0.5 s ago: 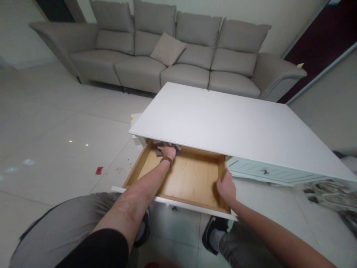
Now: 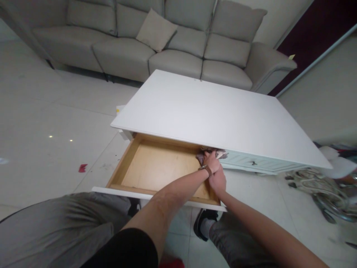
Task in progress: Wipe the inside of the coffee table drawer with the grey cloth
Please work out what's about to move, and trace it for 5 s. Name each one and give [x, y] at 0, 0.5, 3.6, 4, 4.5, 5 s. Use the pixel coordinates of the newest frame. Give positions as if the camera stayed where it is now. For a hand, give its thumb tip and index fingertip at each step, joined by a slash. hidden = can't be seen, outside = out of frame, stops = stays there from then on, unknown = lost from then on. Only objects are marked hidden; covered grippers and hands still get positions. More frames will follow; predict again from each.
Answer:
grey patterned cloth: [210, 156] [207, 164] [129, 147] [135, 145] [131, 153] [124, 167]
left hand: [214, 158]/[212, 149] [204, 166]/[211, 160] [129, 149]/[128, 146] [133, 149]/[141, 144] [131, 156]/[133, 153] [126, 166]/[130, 161]

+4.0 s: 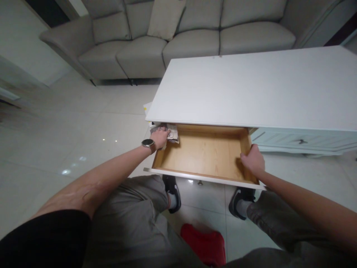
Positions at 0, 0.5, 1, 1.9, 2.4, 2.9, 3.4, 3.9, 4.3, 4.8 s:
grey patterned cloth: [166, 134] [164, 141] [161, 152] [167, 135] [165, 161] [165, 166] [163, 165] [180, 168] [172, 166] [174, 165]
left hand: [165, 137]/[170, 132] [165, 143]/[166, 141] [163, 151]/[165, 147] [173, 141]/[173, 142] [170, 168]/[174, 165] [168, 170]/[171, 166] [165, 169]/[167, 166] [187, 174]/[191, 170] [176, 172]/[180, 169] [177, 172]/[182, 170]

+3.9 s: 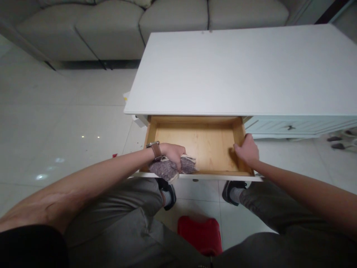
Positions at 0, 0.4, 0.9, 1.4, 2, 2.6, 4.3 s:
grey patterned cloth: [172, 167] [164, 166] [166, 164] [171, 166] [163, 164] [212, 170] [227, 169]
left hand: [181, 173]/[184, 167] [168, 172]/[172, 167] [170, 171]/[175, 168] [171, 172]/[176, 166] [166, 171]/[169, 166] [214, 173]/[216, 168] [225, 173]/[225, 171]

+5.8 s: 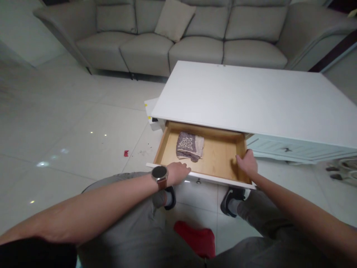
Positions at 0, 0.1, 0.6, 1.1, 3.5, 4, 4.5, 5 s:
grey patterned cloth: [190, 147] [190, 147] [187, 145] [207, 143] [242, 149] [248, 152] [253, 179] [218, 171]
left hand: [182, 174]/[186, 174] [181, 175]/[186, 173] [168, 176]/[177, 162] [165, 173]/[168, 170] [166, 176]/[166, 171] unknown
right hand: [238, 155]/[245, 152] [238, 154]/[245, 149] [178, 158]/[179, 141] [207, 153]/[201, 142] [238, 162]/[230, 154] [249, 155]/[242, 147] [253, 180]/[244, 172] [215, 170]/[208, 168]

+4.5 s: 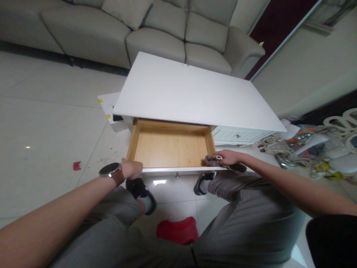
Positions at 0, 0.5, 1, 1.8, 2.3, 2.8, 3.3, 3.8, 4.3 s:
grey patterned cloth: [221, 162] [195, 161] [204, 161] [148, 162] [215, 158] [213, 156] [210, 137] [210, 152] [194, 147]
left hand: [146, 179]/[140, 174] [144, 180]/[141, 174] [129, 176]/[128, 177] [120, 178]/[119, 173] [119, 176]/[120, 174] [118, 175]/[131, 173] stops
right hand: [221, 163]/[214, 159] [191, 162]/[185, 161] [202, 162]/[194, 163] [142, 166]/[135, 165] [215, 158]/[206, 157] [219, 161]/[210, 153] [203, 139]/[201, 138] [204, 159]/[201, 156] [193, 157]/[189, 142]

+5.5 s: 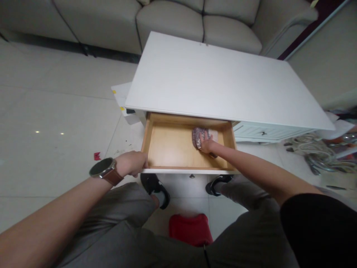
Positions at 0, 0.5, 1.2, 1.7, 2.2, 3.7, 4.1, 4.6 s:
grey patterned cloth: [205, 140] [214, 153] [162, 151] [165, 131] [214, 139] [211, 145] stops
right hand: [196, 151]/[195, 138] [213, 164]/[207, 149] [153, 162]/[150, 149] [159, 142]/[160, 128] [209, 150]/[210, 132] [210, 161]/[206, 140] stops

